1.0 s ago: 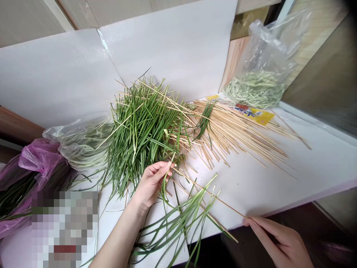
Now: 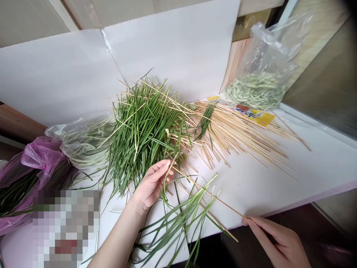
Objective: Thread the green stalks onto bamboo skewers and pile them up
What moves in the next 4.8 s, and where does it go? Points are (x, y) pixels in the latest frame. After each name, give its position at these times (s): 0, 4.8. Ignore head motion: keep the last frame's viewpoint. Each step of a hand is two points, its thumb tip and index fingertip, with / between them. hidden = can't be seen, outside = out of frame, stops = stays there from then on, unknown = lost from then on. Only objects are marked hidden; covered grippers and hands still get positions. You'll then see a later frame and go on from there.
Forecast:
left hand: (171, 165)/(173, 165) (167, 166)/(169, 171)

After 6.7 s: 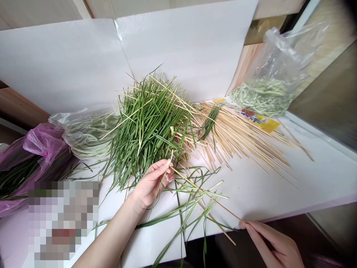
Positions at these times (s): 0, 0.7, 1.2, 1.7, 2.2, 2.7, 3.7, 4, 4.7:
thin green stalk: (160, 188) (160, 188) (162, 188) (162, 188) (162, 189) (163, 189) (163, 191) (163, 192) (173, 194)
left hand: (170, 164)/(168, 168) (171, 165)/(170, 169) (172, 164)/(172, 168) (170, 162)/(170, 166) (171, 162)/(171, 167) (171, 162)/(170, 166) (172, 166)/(169, 170) (173, 167)/(169, 170) (179, 177)/(173, 175)

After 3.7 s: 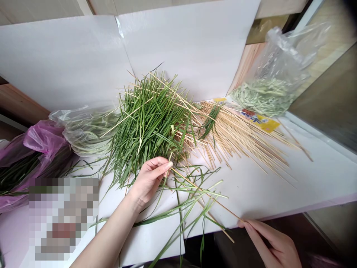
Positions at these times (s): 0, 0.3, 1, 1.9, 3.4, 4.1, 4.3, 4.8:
thin green stalk: (163, 188) (163, 189) (172, 192) (162, 185) (164, 189) (165, 188) (167, 189) (177, 195)
left hand: (172, 164)/(169, 168) (173, 165)/(169, 168) (179, 175)/(173, 173) (167, 159)/(167, 164) (171, 164)/(169, 170) (173, 163)/(171, 166) (175, 165)/(173, 167) (189, 177)/(185, 179)

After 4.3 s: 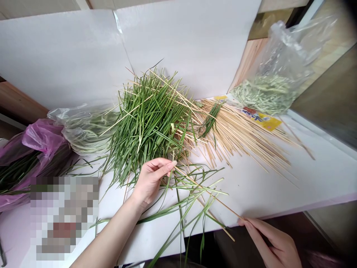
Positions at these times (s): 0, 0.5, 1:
bamboo skewer with green stalks: (207, 191) (206, 191) (209, 180)
thin green stalk: (167, 188) (177, 194) (169, 203)
left hand: (175, 164)/(173, 166) (189, 175)/(186, 178) (175, 175)/(173, 165)

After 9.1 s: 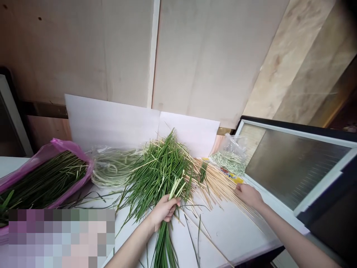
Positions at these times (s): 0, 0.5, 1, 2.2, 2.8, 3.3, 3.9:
bunch of green stalks: (165, 234) (147, 218) (184, 194) (180, 223) (180, 223) (180, 223) (171, 224)
bare bamboo skewer: hidden hidden (259, 222) (262, 205) (258, 201) (236, 217) (240, 221)
left hand: (182, 198)/(177, 204) (158, 175)/(157, 181) (219, 185)/(212, 184) unknown
right hand: (234, 190)/(238, 193) (275, 223)/(280, 236) (264, 247)/(255, 240) (271, 263)/outside (268, 257)/(268, 260) (257, 239)/(255, 244) (254, 232)/(266, 252)

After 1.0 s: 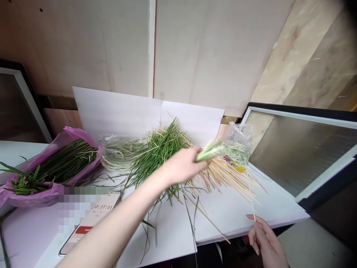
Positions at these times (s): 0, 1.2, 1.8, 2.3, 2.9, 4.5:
bunch of green stalks: (176, 171) (177, 200) (177, 200) (177, 200) (169, 201) (175, 194)
bare bamboo skewer: (252, 203) (258, 187) (254, 184) (231, 198) (235, 201) (235, 209)
right hand: (254, 222)/(247, 218) (259, 236)/(262, 240) (258, 231)/(257, 234) (249, 217)/(247, 221) (247, 211)/(256, 227) (249, 224)/(244, 226)

